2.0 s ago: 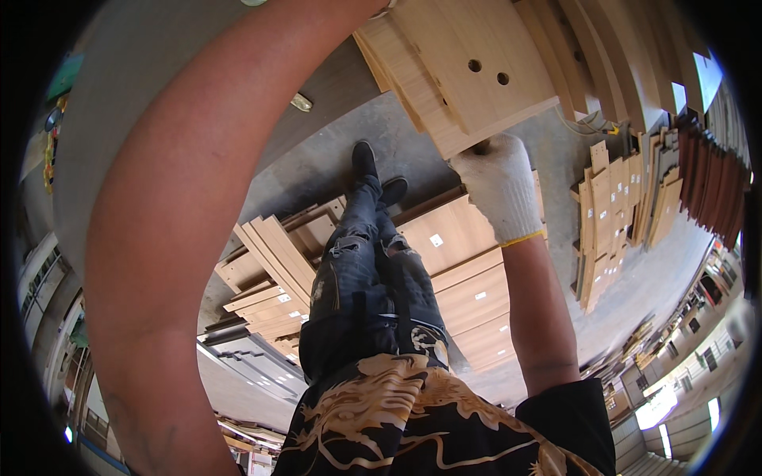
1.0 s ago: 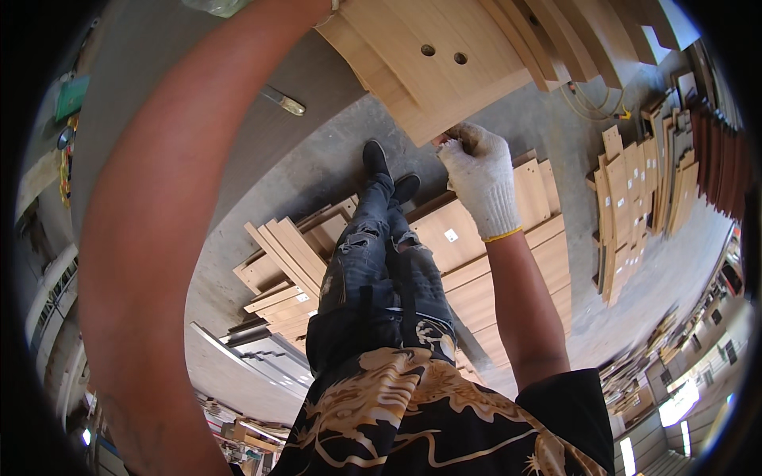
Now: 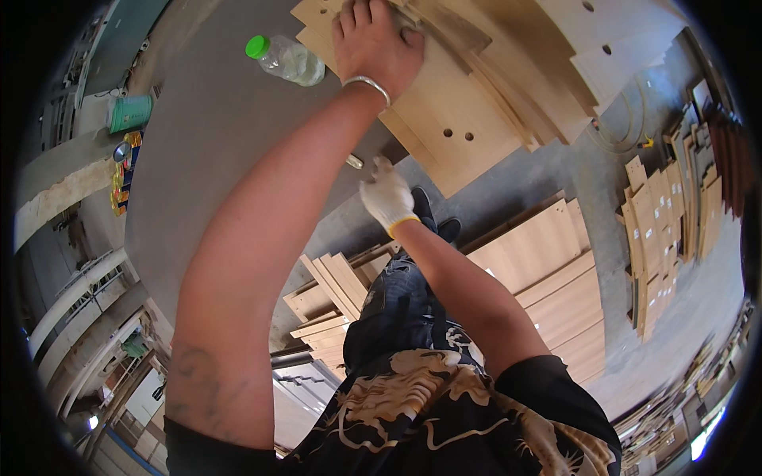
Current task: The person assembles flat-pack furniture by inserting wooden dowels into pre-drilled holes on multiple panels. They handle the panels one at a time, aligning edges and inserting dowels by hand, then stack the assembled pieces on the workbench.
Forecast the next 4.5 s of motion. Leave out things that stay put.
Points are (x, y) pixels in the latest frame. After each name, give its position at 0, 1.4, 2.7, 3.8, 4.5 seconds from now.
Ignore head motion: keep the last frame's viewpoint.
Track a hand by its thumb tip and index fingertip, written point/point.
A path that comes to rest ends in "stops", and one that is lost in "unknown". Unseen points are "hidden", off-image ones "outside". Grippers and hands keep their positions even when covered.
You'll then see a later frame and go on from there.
light wood panel with white label: hidden outside (433, 22) (444, 10) outside
left hand: (402, 28)/outside (291, 107)/(293, 107) (312, 149)/(330, 194) (350, 127)/(356, 184) (386, 38)/(374, 79)
right hand: (366, 179)/(374, 165) (663, 105)/(655, 97) unknown

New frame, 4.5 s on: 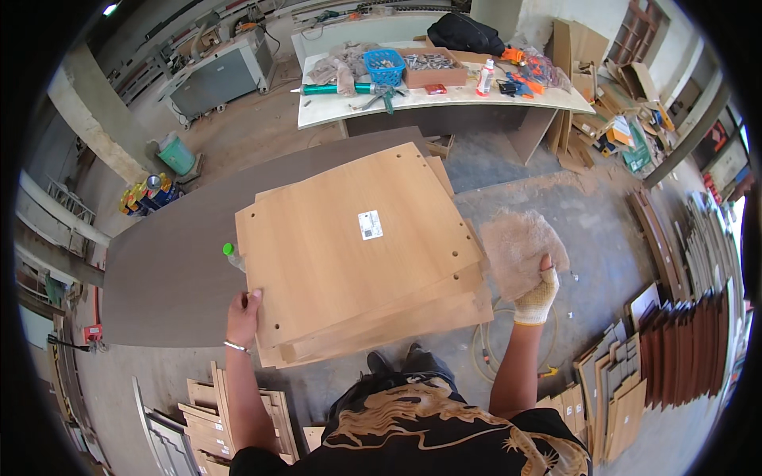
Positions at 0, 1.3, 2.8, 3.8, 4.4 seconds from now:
light wood panel with white label: (355, 240) (379, 246) (369, 254) (348, 233) (360, 245)
beige wiping cloth: (522, 251) (490, 252) (523, 369) (530, 309) (529, 262)
left hand: (257, 291)/(253, 303) (279, 285)/(266, 267) (437, 164)/(438, 151) (364, 321)/(388, 276) (386, 321)/(410, 293)
right hand: (551, 258)/(538, 239) (522, 262)/(524, 248) (540, 386)/(543, 369) (542, 320)/(540, 307) (571, 280)/(557, 259)

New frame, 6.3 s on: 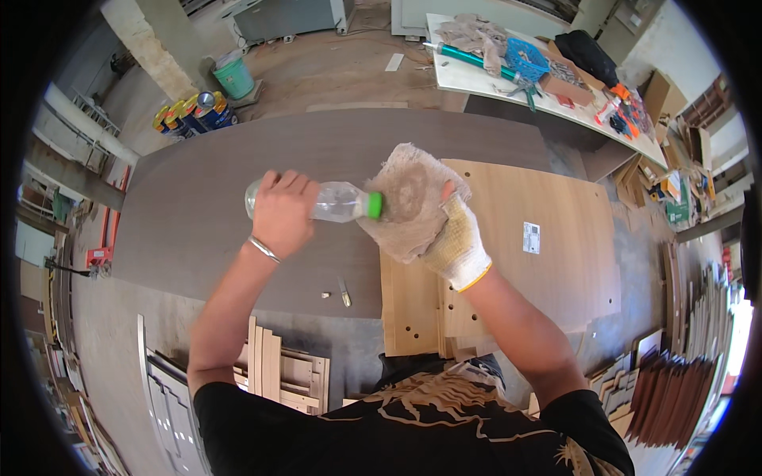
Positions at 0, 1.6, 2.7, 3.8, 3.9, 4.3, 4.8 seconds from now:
beige wiping cloth: (412, 200) (599, 179) (584, 185) (603, 301) (601, 276) (635, 305) (603, 165)
clear plastic bottle with green cap: (319, 201) (365, 235) stops
left hand: (310, 210)/(314, 195) (571, 305)/(576, 267) (568, 298)/(574, 260) (570, 292)/(577, 255) (571, 293)/(577, 256) (555, 296)/(556, 256) (567, 322)/(565, 277)
right hand: (456, 182)/(411, 179) (602, 200)/(593, 186) (592, 202)/(586, 191) (600, 331)/(604, 310) (599, 317)/(602, 296) (655, 304)/(642, 291) (597, 192)/(587, 182)

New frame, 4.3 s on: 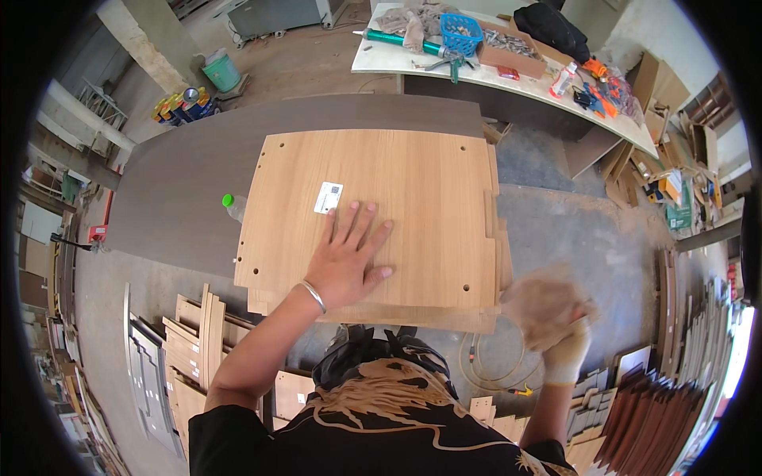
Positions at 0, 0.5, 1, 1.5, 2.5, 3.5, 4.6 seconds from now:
beige wiping cloth: (547, 307) (485, 115) (449, 139) (403, 136) (357, 133) (275, 225) (290, 128)
left hand: (389, 271)/(388, 223) (403, 307)/(399, 249) (417, 320)/(417, 262) (388, 312)/(416, 286) (399, 303)/(423, 281) (418, 301)/(443, 259) (405, 297)/(434, 254)
right hand: (579, 309)/(563, 288) (474, 149)/(466, 139) (439, 144)/(432, 130) (405, 144)/(394, 132) (364, 146)/(337, 138) (296, 237)/(273, 235) (299, 158)/(287, 149)

